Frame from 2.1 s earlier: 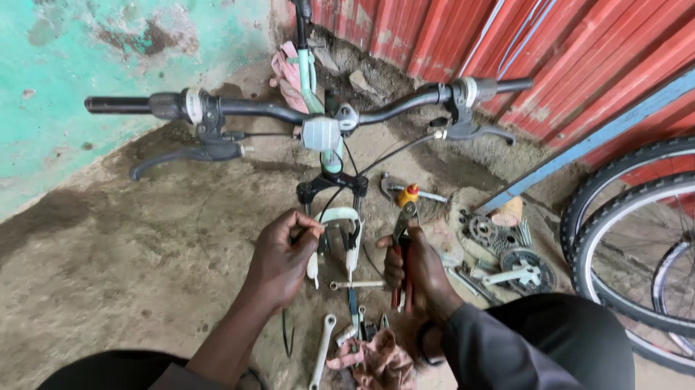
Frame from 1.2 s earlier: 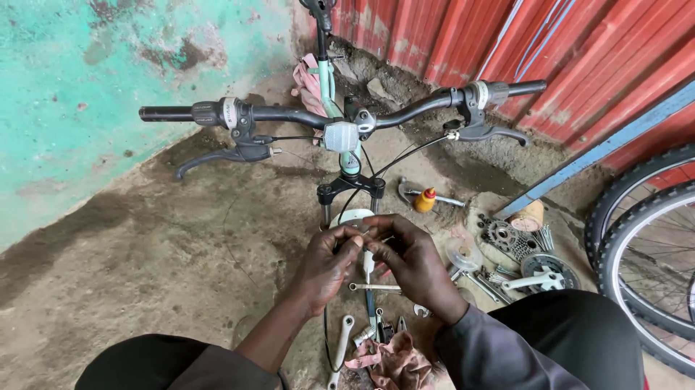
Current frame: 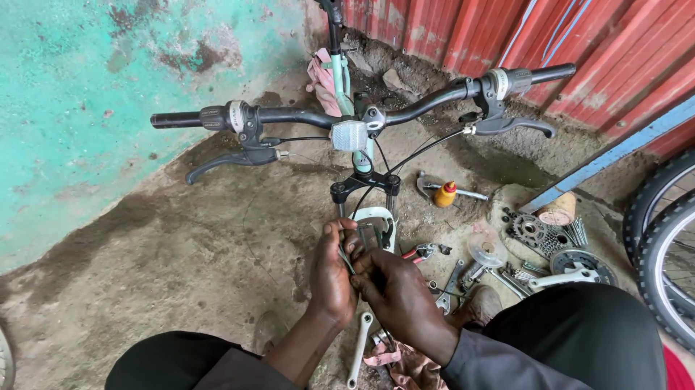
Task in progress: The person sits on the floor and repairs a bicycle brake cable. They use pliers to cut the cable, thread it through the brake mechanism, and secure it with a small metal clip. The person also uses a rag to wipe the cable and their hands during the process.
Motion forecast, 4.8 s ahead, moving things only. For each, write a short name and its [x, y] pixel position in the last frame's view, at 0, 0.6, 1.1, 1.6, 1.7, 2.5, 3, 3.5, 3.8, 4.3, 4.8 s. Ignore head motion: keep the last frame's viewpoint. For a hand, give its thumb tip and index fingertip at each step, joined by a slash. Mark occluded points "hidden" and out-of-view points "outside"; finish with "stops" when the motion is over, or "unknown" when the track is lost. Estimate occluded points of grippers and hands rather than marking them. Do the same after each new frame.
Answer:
black brake cable housing: [350, 265] [382, 291] [314, 274] [320, 278] [324, 271] [356, 274] [354, 272] [355, 272] [356, 272] [392, 278] [420, 281]
thin steel inner brake wire: [358, 229] [372, 230] [448, 191] [554, 137] [580, 123] [381, 231] [384, 236] [382, 235] [382, 235] [383, 233] [404, 247]
left hand: [326, 226]/[355, 229] [353, 234]/[368, 244] [288, 217]/[304, 218] [302, 212]/[320, 211] [314, 219]/[331, 220] [342, 242]/[357, 255] [340, 246]/[356, 254] [342, 244]/[358, 255] [344, 243]/[358, 254] [357, 243]/[369, 249] [373, 285]/[388, 274]
right hand: [362, 284]/[360, 280] [377, 259]/[377, 265] [637, 148]/[642, 145] outside [655, 150]/[644, 148] [425, 226]/[419, 217] [430, 235]/[420, 220] [429, 237]/[420, 219] [428, 235]/[418, 218] [422, 227]/[417, 220] [435, 234]/[421, 228]

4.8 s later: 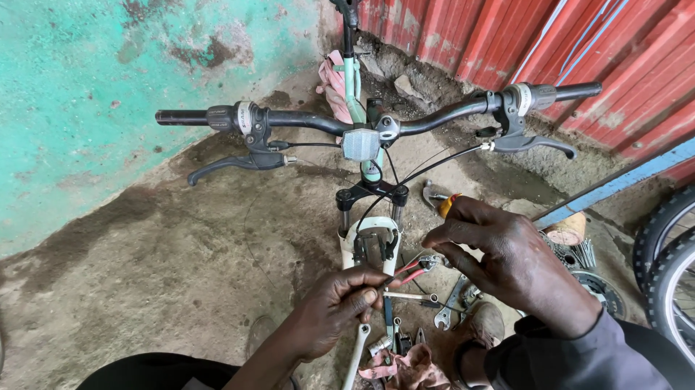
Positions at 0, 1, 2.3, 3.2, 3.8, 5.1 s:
black brake cable housing: [426, 299] [425, 303] [430, 304] [261, 314] stops
thin steel inner brake wire: [410, 263] [403, 276] [404, 280] [389, 281] [378, 279] [382, 282]
left hand: [375, 300]/[391, 290] [379, 303]/[395, 298] [393, 304]/[410, 315] [375, 302]/[386, 301] [373, 300]/[382, 301] [374, 297]/[382, 299]
right hand: [445, 252]/[431, 245] [423, 267]/[417, 266] [425, 272]/[418, 274] [405, 279]/[401, 279] [397, 282]/[391, 278] [396, 282]/[392, 284]

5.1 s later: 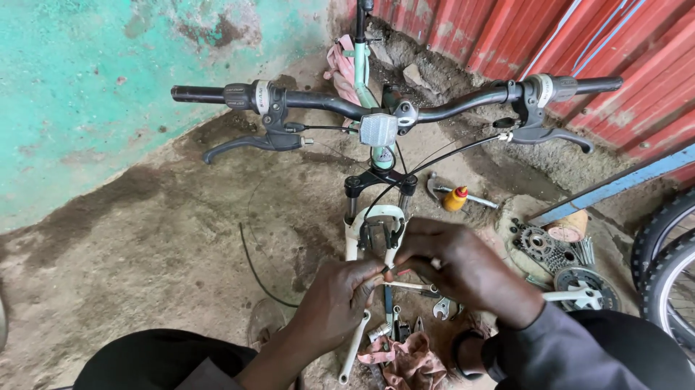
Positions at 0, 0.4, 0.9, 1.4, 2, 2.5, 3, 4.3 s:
black brake cable housing: [266, 291] [265, 292] [265, 290] [265, 287] [267, 287] [269, 286] [394, 270] [372, 310]
left hand: [383, 281]/[390, 284] [375, 284]/[380, 291] [367, 292]/[383, 285] [377, 282]/[382, 285] [369, 291]/[385, 286] [380, 283]/[380, 288] [393, 277]/[399, 289] [346, 270]/[356, 276]
right hand: [405, 268]/[401, 269] [397, 267]/[396, 269] [404, 264]/[400, 263] [408, 259]/[406, 262] [409, 264]/[408, 262] [407, 267]/[405, 265] [413, 271]/[404, 269] [401, 283]/[406, 278]

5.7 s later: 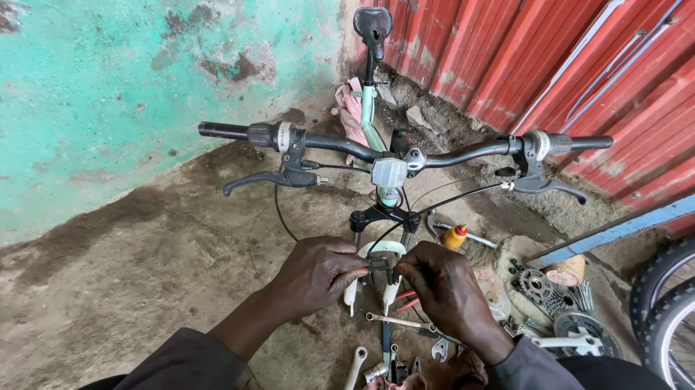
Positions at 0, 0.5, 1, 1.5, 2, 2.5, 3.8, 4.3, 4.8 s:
black brake cable housing: [293, 235] [362, 303] [263, 280] [357, 267] [279, 253] [294, 263] [361, 267] [353, 283] [358, 270]
left hand: [360, 270]/[364, 270] [352, 305]/[363, 325] [341, 293]/[339, 302] [336, 274]/[345, 269] [348, 278]/[356, 271] [354, 283]/[354, 295] [346, 267]/[355, 274] [348, 286]/[343, 313] [335, 279]/[352, 267]
right hand: [403, 270]/[408, 278] [376, 296]/[380, 304] [368, 285]/[380, 296] [372, 269]/[369, 282] [371, 271]/[370, 282] [371, 280]/[373, 287] [372, 270]/[375, 278] [364, 277]/[370, 291] [366, 270]/[371, 287]

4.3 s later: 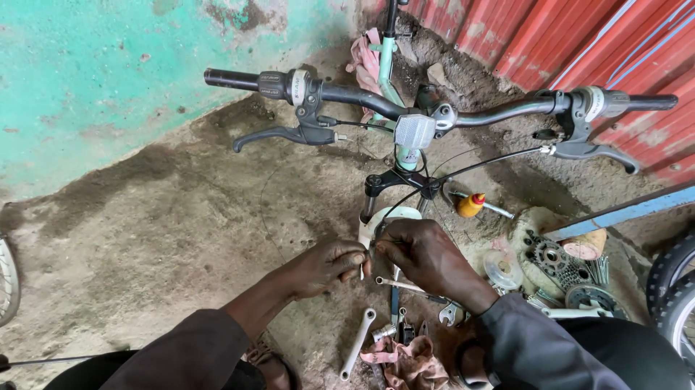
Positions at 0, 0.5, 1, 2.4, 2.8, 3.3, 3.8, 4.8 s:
black brake cable housing: [369, 252] [374, 240] [289, 210] [288, 211] [307, 243] [307, 262] [325, 304] [453, 313]
left hand: [363, 255]/[358, 282] [350, 247]/[367, 236] [361, 241]/[375, 226] [346, 251]/[360, 248] [353, 265]/[379, 230] [276, 216]/[270, 251] [306, 231]/[329, 231] [400, 289]/[394, 312]
right hand: [382, 247]/[387, 261] [384, 240]/[388, 257] [385, 242]/[388, 258] [385, 249]/[396, 268] [378, 269]/[380, 274] [391, 283]/[389, 295] [421, 322]/[425, 320] [475, 239]/[475, 239]

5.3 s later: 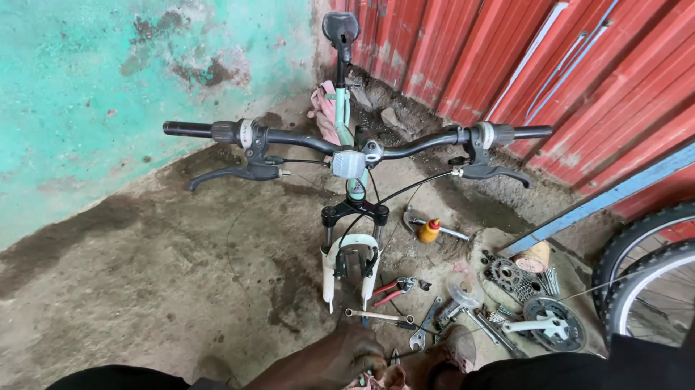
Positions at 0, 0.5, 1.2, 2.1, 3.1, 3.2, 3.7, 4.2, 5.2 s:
black brake cable housing: [418, 326] [437, 325] [446, 288] [406, 280] [402, 295] [403, 298] [407, 278] [407, 260] [381, 274]
thin steel inner brake wire: hidden hidden [581, 249] [619, 257] hidden hidden [486, 279] [483, 276] [427, 280]
left hand: [387, 366]/[372, 383] [436, 337]/[420, 361] [474, 285]/[454, 308] [435, 282]/[416, 294] [373, 254]/[394, 261] [363, 249]/[387, 265] [377, 233]/[397, 258] [379, 216]/[398, 238] [393, 288]/[398, 289]

